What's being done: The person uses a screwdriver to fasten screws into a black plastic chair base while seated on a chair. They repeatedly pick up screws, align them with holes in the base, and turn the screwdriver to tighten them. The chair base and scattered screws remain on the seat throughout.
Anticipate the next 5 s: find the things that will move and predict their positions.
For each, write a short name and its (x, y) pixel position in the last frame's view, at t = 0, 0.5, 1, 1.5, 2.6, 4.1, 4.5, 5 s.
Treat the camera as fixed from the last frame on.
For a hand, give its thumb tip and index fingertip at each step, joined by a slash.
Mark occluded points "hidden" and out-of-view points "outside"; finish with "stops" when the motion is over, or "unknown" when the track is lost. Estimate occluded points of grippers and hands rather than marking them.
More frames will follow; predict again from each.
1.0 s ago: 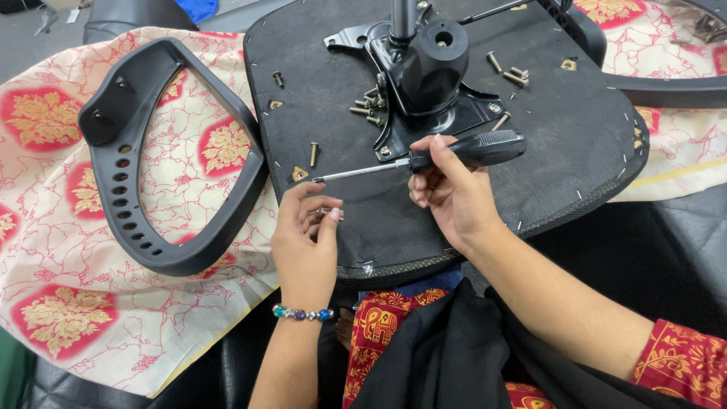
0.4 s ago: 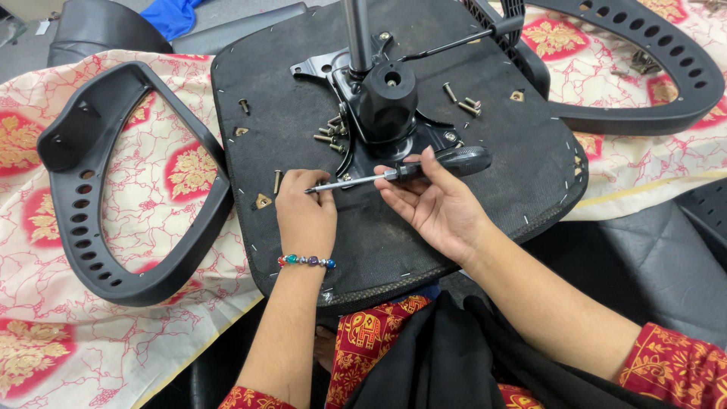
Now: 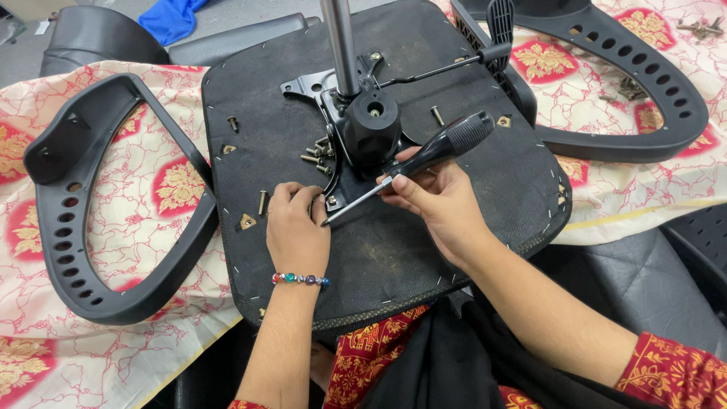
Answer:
black-handled screwdriver: (418, 162) (407, 124) (372, 123) (340, 116) (355, 125) (347, 115) (352, 118) (340, 134)
left hand: (319, 196)/(317, 190) (351, 185)/(344, 184) (354, 186)/(348, 182) (351, 189)/(344, 184) (352, 190)/(342, 189) (362, 187)/(350, 186) (364, 183)/(351, 176) (364, 183)/(351, 177)
right hand: (399, 178)/(401, 158) (386, 152)/(392, 119) (363, 154)/(363, 125) (343, 149)/(345, 114) (353, 155)/(358, 121) (354, 147)/(362, 124) (353, 144)/(353, 126) (348, 156)/(351, 141)

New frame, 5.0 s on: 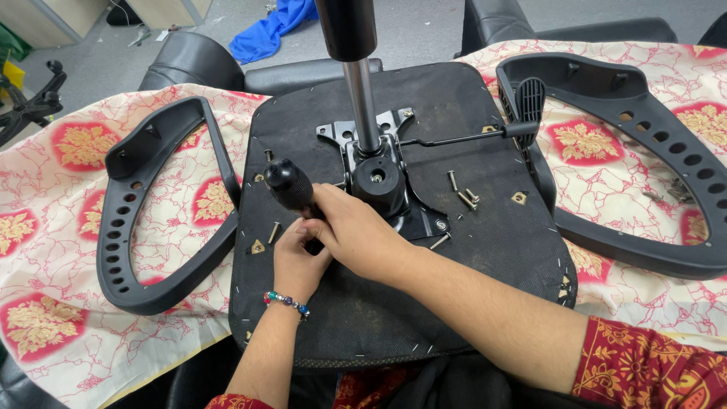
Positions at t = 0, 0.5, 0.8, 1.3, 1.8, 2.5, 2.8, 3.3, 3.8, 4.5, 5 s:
black-handled screwdriver: (301, 200) (285, 184) (286, 181) (288, 180) (291, 177) (264, 192) (298, 178) (275, 179) (271, 188) (290, 180) (297, 186)
right hand: (303, 223)/(312, 207) (292, 206)/(301, 190) (297, 202)/(308, 192) (300, 204)/(299, 187) (298, 197)/(287, 192) (278, 212)/(275, 186) (287, 204)/(288, 185) (272, 203)/(278, 177) (265, 214)/(286, 190) (284, 205)/(297, 164) (289, 213)/(289, 180)

